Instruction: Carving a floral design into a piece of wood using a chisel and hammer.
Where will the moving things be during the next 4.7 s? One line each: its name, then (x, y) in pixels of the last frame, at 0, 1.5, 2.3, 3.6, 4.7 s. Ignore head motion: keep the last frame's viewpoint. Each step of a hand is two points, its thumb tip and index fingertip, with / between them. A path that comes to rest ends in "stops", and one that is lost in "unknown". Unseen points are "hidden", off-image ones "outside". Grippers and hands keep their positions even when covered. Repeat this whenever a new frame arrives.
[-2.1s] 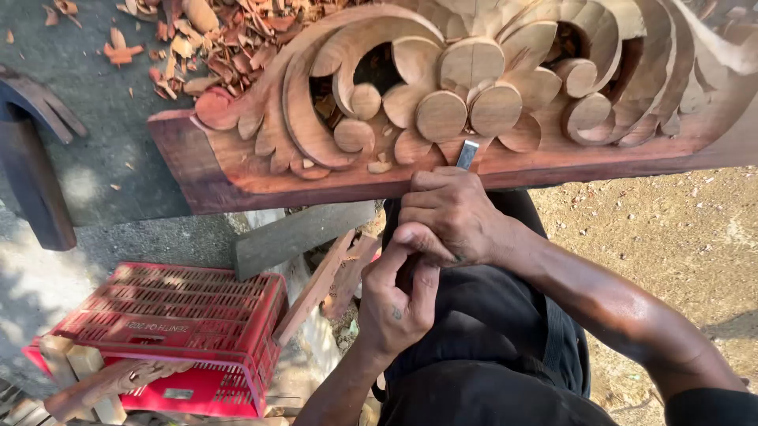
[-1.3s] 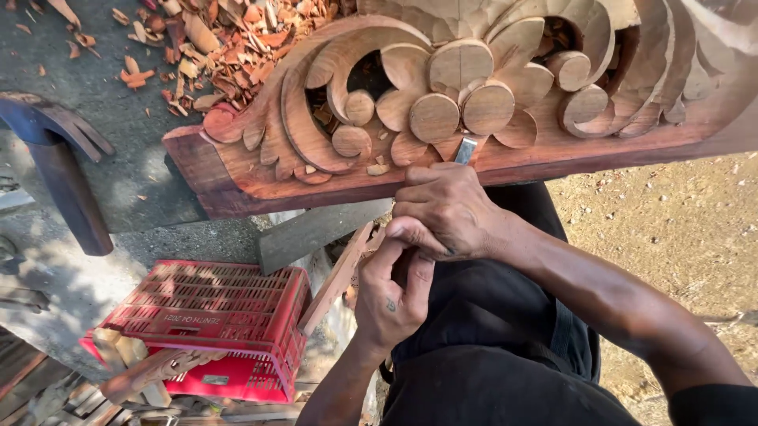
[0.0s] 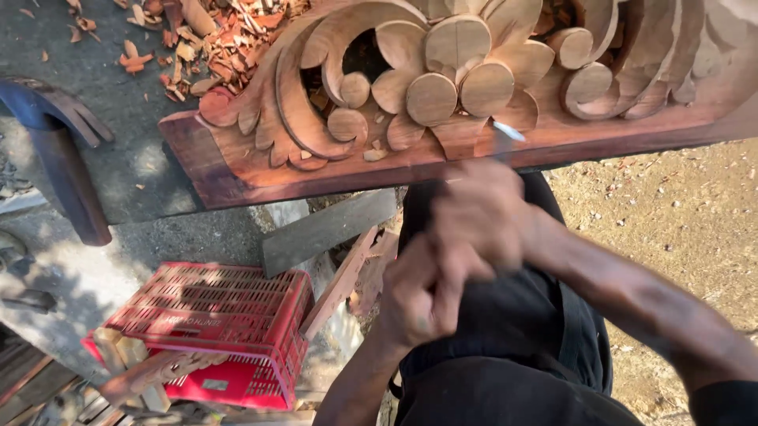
flat chisel with wooden handle: (499, 151) (449, 192) (455, 181) (450, 157) (457, 136)
left hand: (461, 260)/(471, 261) (425, 286)/(431, 286) (426, 272)/(437, 276) (425, 255)/(433, 252) (439, 233)/(438, 218)
right hand: (424, 248)/(454, 232) (399, 295)/(411, 256) (390, 264)/(420, 246) (387, 233)/(420, 227) (391, 207)/(420, 206)

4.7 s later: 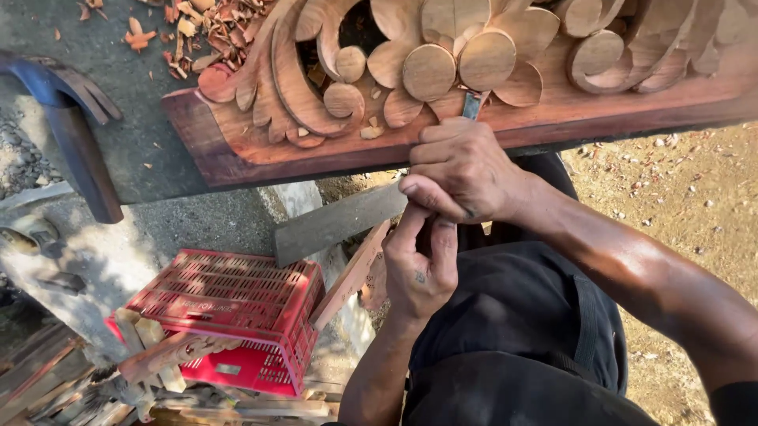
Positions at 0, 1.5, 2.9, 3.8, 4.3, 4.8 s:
flat chisel with wooden handle: (469, 115) (486, 154) (452, 124) (451, 118) (446, 128) (441, 117)
left hand: (450, 215)/(449, 200) (429, 264)/(434, 242) (419, 222)/(426, 204) (410, 217)/(415, 209) (402, 225)/(411, 215) (397, 208)/(400, 195)
right hand: (401, 189)/(431, 189) (416, 245)/(421, 204) (393, 231)/(393, 198) (383, 214)/(381, 184) (382, 224)/(379, 195) (382, 206)/(373, 167)

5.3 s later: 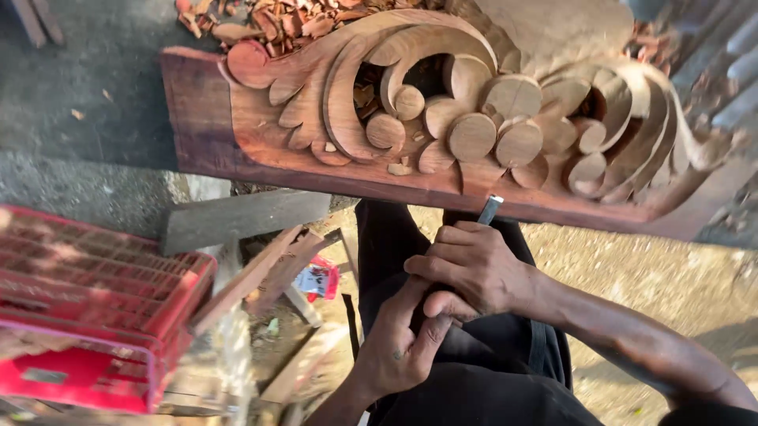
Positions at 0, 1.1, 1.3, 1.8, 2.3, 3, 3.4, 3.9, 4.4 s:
flat chisel with wooden handle: (486, 218) (476, 182) (474, 183) (480, 181) (475, 184) (481, 183) (476, 179) (484, 179) (478, 183)
left hand: (450, 312)/(448, 274) (512, 260)/(485, 245) (511, 261)/(483, 246) (523, 257)/(516, 245) (530, 263)/(495, 254) (531, 263)/(512, 239) (523, 258)/(504, 232) (529, 268)/(492, 250) (531, 265)/(508, 246)
right hand: (421, 318)/(409, 265) (469, 279)/(475, 256) (471, 275)/(476, 253) (477, 272)/(487, 251) (477, 278)/(491, 251) (477, 275)/(497, 250) (466, 270)/(490, 245) (467, 271)/(491, 247) (480, 277)/(491, 252)

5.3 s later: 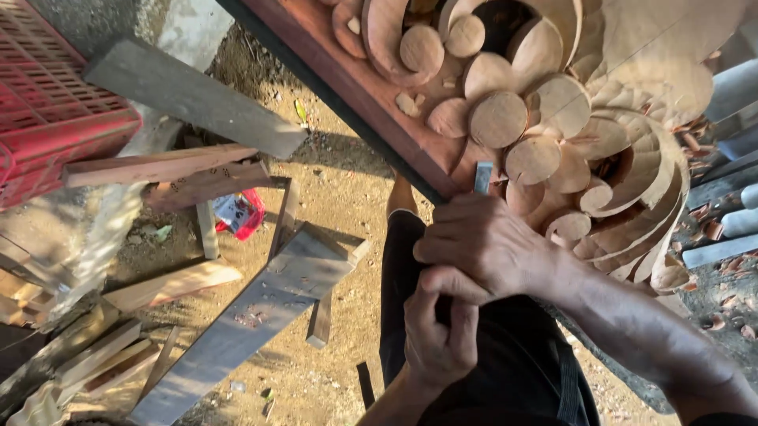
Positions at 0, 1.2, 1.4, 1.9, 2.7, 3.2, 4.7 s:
flat chisel with wooden handle: (481, 186) (478, 172) (483, 165) (486, 168) (545, 219) (513, 210) (483, 183)
left hand: (469, 292)/(468, 277) (433, 270)/(438, 252) (424, 255)/(427, 247) (460, 282)/(437, 245) (459, 305)/(459, 284) (458, 304)/(460, 291) (439, 280)/(445, 265)
right hand: (420, 289)/(434, 259) (396, 230)/(423, 232) (396, 204)/(409, 216) (416, 243)/(441, 242) (441, 285)/(446, 267) (429, 300)/(438, 271) (407, 247)/(434, 250)

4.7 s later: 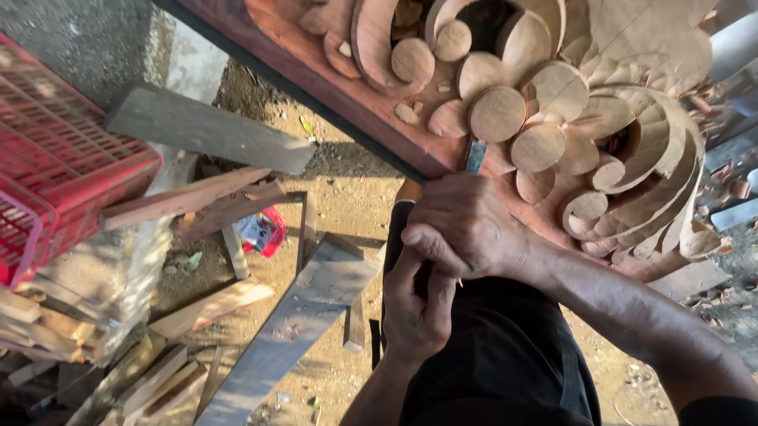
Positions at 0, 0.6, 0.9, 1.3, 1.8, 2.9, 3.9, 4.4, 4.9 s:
flat chisel with wooden handle: (474, 164) (506, 286) (521, 273) (522, 366) (653, 320) outside outside outside hidden
left hand: (445, 266)/(450, 251) (442, 347)/(441, 338) (438, 350)/(437, 334) (500, 256)/(515, 190) (489, 227)/(513, 170) (508, 221)/(563, 162) (543, 202)/(607, 152) (535, 196)/(613, 147) (533, 195)/(542, 169)
right hand: (406, 239)/(435, 238) (428, 353)/(435, 315) (425, 337)/(436, 297) (495, 342)/(508, 326) (734, 300)/(674, 285) outside outside outside unknown

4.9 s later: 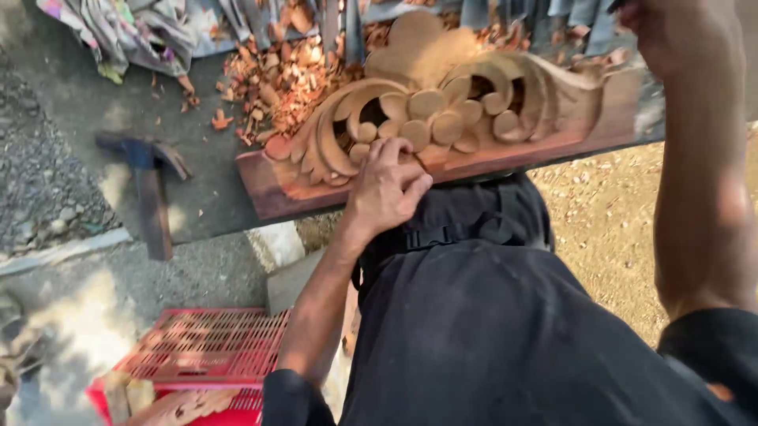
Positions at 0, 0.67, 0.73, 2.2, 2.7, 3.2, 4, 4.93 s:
claw hammer: (149, 189) (149, 167) (150, 168) hidden hidden hidden (416, 97) (445, 114)
left hand: (417, 175)/(413, 163) (171, 171)/(133, 152) (169, 167)/(128, 140) unknown

